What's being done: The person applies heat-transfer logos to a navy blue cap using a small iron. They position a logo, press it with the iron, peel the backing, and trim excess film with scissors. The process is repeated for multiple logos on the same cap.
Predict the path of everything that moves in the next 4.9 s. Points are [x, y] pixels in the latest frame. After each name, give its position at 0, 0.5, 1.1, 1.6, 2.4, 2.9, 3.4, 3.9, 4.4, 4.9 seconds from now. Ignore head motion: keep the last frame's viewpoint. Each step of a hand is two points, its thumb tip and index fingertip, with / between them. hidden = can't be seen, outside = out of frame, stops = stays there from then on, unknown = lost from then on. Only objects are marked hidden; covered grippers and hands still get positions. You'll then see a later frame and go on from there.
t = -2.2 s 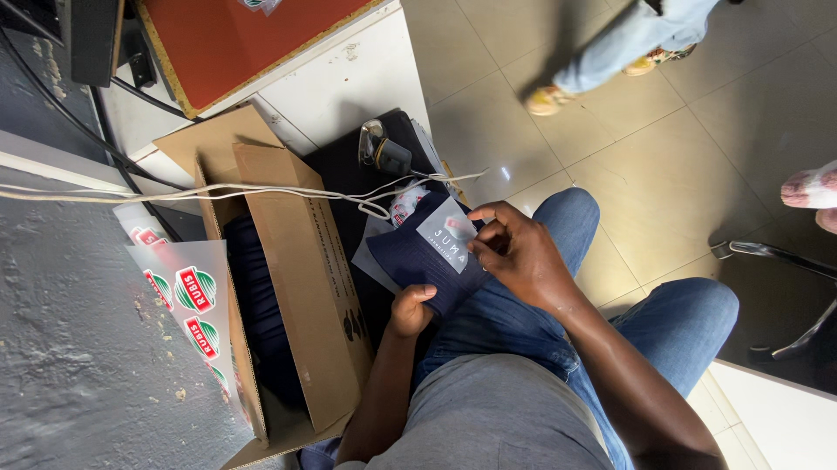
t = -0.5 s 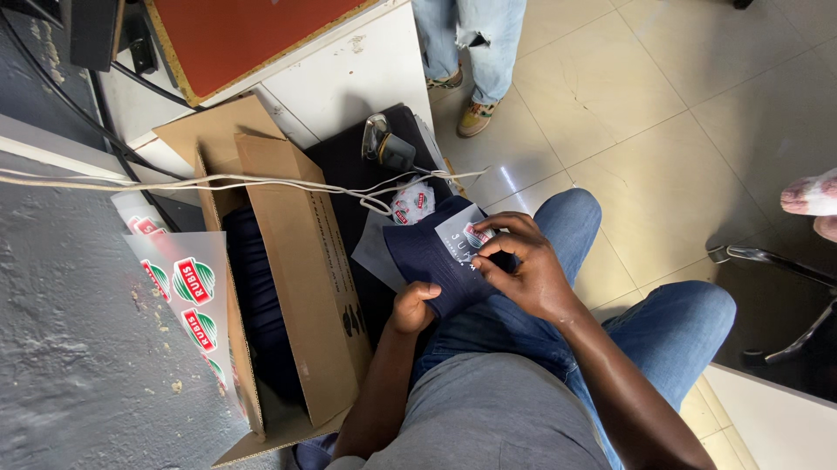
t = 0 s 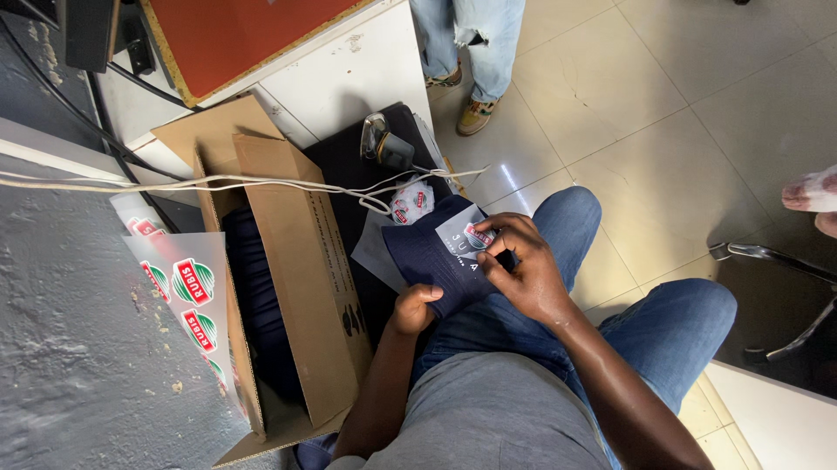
navy blue cap: [437, 256] [437, 257] [435, 253] [439, 253] [442, 259] [446, 262] [447, 263] [420, 265] [404, 267] [365, 245]
small clothes iron: [386, 142] [386, 142] [386, 142] [386, 142] [386, 142] [386, 142] [386, 142] [386, 142] [379, 147] [385, 106]
square JUMA logo transfer film: [464, 232] [464, 233] [465, 238] [467, 238] [466, 236] [464, 248] [467, 253] [431, 246] [412, 251] [373, 231]
left hand: [443, 292]/[451, 242] [435, 296]/[439, 257] [429, 297]/[435, 259] [427, 297]/[435, 263] [436, 295]/[445, 251] [426, 303]/[435, 272] [423, 307]/[433, 276] [404, 299]/[408, 268] [406, 313]/[398, 289] [385, 285]/[370, 283]
right hand: [477, 255]/[487, 260] [478, 254]/[487, 261] [478, 268]/[468, 260] [482, 259]/[477, 257] [482, 249]/[480, 247] [487, 251]/[482, 247] [499, 251]/[485, 257] [448, 179]/[442, 167] [385, 163]/[390, 141] [398, 124]/[409, 110]

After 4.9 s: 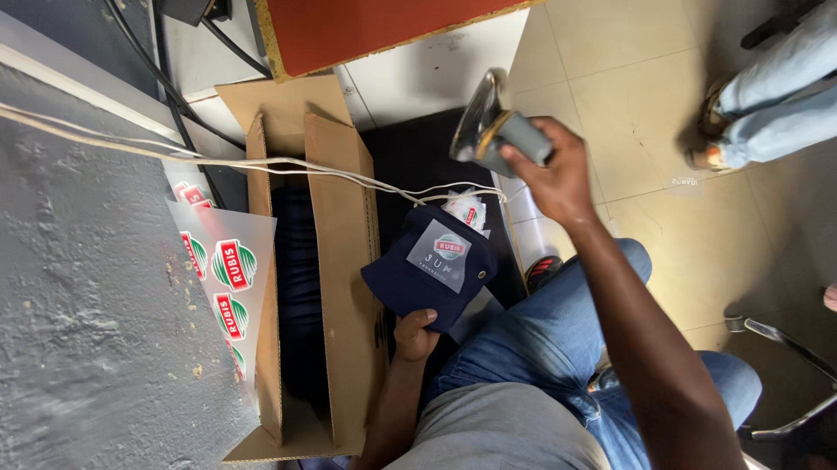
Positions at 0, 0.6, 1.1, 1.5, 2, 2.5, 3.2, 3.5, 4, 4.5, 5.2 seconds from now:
navy blue cap: [429, 268] [435, 284] [444, 279] [446, 277] [444, 268] [446, 267] [439, 267] [439, 272] [432, 273] [441, 274] [448, 277]
small clothes iron: [497, 131] [563, 266] [581, 268] [587, 269] [583, 265] [584, 267] [488, 143] [441, 141] stops
square JUMA logo transfer film: [441, 255] [461, 269] [473, 264] [476, 261] [474, 253] [481, 253] [449, 249] [447, 254] [444, 257] [456, 264] [469, 275]
left hand: [441, 314]/[429, 311] [446, 328]/[438, 320] [455, 324]/[451, 311] [457, 322]/[455, 306] [457, 315]/[458, 294] [456, 316]/[459, 292] [431, 315]/[430, 285] [431, 321]/[427, 289] [437, 313]/[434, 318] [438, 324]/[432, 300] [453, 333]/[447, 306]
right hand: [501, 151]/[516, 138] [530, 301]/[548, 279] [545, 305]/[561, 282] [549, 304]/[565, 280] [550, 297]/[566, 277] [550, 300]/[568, 279] [504, 132]/[506, 145] [456, 136]/[459, 134] [444, 152]/[461, 131] outside outside

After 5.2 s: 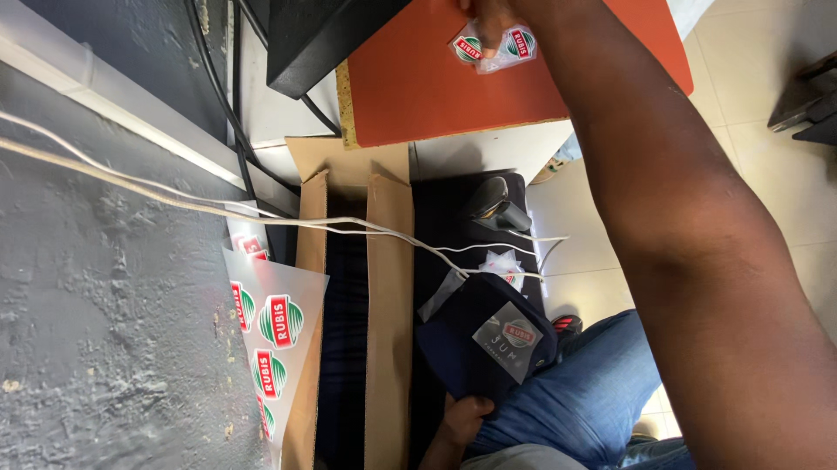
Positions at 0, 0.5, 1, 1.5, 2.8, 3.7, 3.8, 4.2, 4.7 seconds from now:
navy blue cap: [487, 339] [487, 339] [481, 340] [478, 343] [448, 387] [491, 369] [493, 369] [503, 368] [505, 365]
square JUMA logo transfer film: [509, 341] [511, 343] [502, 338] [491, 338] hidden [512, 358] [516, 358] [521, 356] [523, 345]
rolled sheet of Rubis logos: [268, 332] [268, 332] [268, 332] [268, 332] [267, 341] [761, 238] [773, 209] [777, 189] [756, 186]
bunch of small Rubis logo cutouts: [494, 47] [496, 44] [487, 49] [504, 266] [499, 274] stops
left hand: [489, 402]/[482, 370] [491, 413]/[489, 408] [479, 400]/[468, 353] [469, 408]/[451, 374] [495, 426]/[493, 428] [486, 404]/[485, 415] [489, 406]/[489, 412] [489, 402]/[490, 407] [491, 392]/[483, 399]
right hand: [493, 63]/[465, 13] [493, 60]/[477, 20] [498, 62]/[513, 48] [521, 288]/[519, 279] [232, 294]/[258, 256] outside outside outside outside

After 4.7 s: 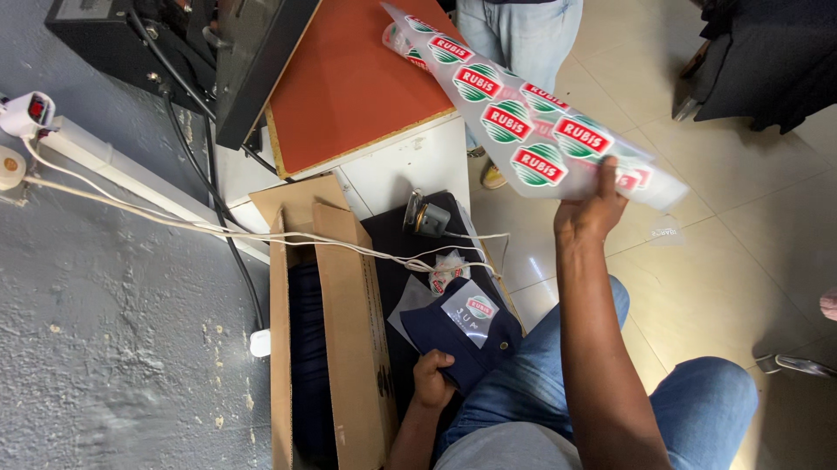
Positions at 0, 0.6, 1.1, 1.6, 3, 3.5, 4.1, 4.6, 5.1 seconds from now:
navy blue cap: [460, 333] [451, 324] [445, 324] [472, 320] [490, 314] [489, 318] [490, 322] [489, 323] [495, 325]
square JUMA logo transfer film: [471, 312] [455, 302] [453, 305] [505, 293] [544, 286] [517, 310] [545, 289] [540, 283] [546, 276]
rolled sheet of Rubis logos: [530, 117] [502, 62] hidden hidden hidden hidden hidden hidden hidden
left hand: [455, 361]/[448, 367] [439, 353]/[433, 356] [435, 366]/[434, 342] [466, 363]/[472, 335] [478, 371]/[486, 356] [472, 376]/[479, 350] [469, 375]/[476, 342] [475, 376]/[482, 336] [479, 377]/[487, 327]
right hand: [610, 158]/[619, 154] [518, 167]/[535, 156] [490, 286]/[495, 273] [509, 323]/[512, 308] [524, 317]/[530, 322] [557, 314]/[552, 297] [537, 330]/[530, 327] [538, 325]/[534, 320] [554, 310]/[552, 304]

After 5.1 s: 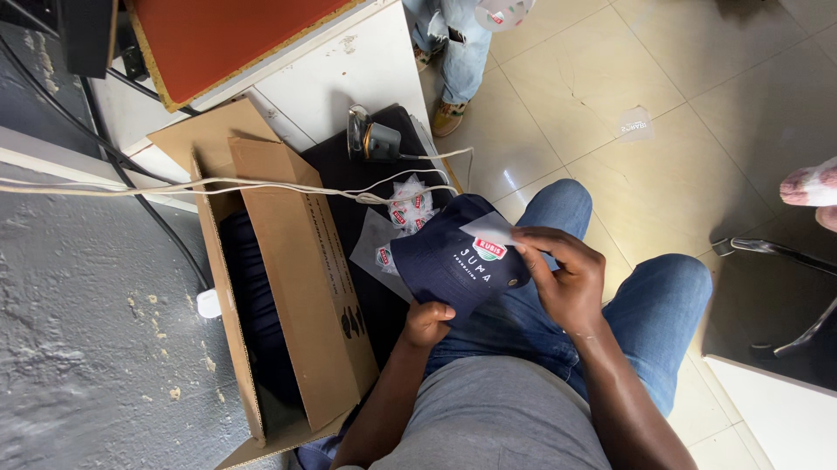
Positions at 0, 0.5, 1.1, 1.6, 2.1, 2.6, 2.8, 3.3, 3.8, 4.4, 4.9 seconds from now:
navy blue cap: [456, 258] [453, 264] [318, 276] [320, 273] [335, 258] [398, 246] [412, 242] [426, 240] [425, 240] [425, 242] [430, 250]
square JUMA logo transfer film: [489, 230] [534, 225] [420, 287] [406, 275] [406, 275] hidden hidden hidden hidden hidden hidden
square JUMA logo transfer film: hidden hidden hidden [416, 230] [425, 235] [489, 206] [450, 231] [450, 237] [449, 239] [450, 239] [456, 244]
left hand: [443, 313]/[448, 262] [391, 296]/[415, 252] [304, 329]/[336, 282] [293, 329]/[318, 280] [299, 312]/[321, 264] [389, 294]/[384, 255] [421, 289]/[415, 251] [438, 282]/[437, 271] [439, 286]/[432, 266] [435, 290]/[433, 258] [426, 283]/[429, 255]
right hand: [513, 244]/[511, 239] [554, 238]/[548, 234] [429, 286]/[417, 284] [427, 230]/[421, 220] [438, 221]/[437, 221] [488, 229]/[490, 226] [471, 249]/[473, 250] [465, 255]/[467, 263] [462, 256]/[466, 265] [463, 251]/[473, 260] [463, 255]/[456, 238]

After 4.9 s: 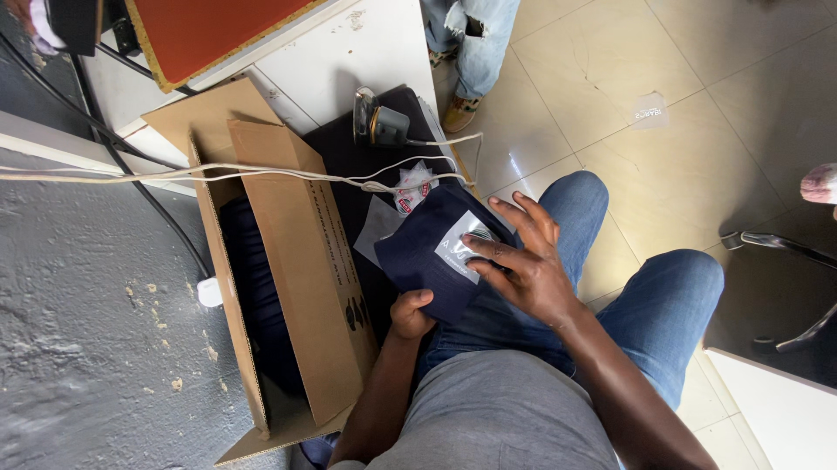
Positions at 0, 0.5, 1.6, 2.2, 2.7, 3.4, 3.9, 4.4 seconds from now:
square JUMA logo transfer film: [466, 245] [473, 253] stops
left hand: [432, 285]/[437, 256] [419, 267]/[436, 258] [421, 275]/[441, 264] [421, 284]/[441, 260] [423, 295]/[451, 266] [418, 297]/[443, 261] [415, 290]/[437, 254] [412, 293]/[433, 251]
right hand: [472, 257]/[466, 239] [464, 277]/[462, 246] [469, 286]/[468, 255] [467, 286]/[466, 252] stops

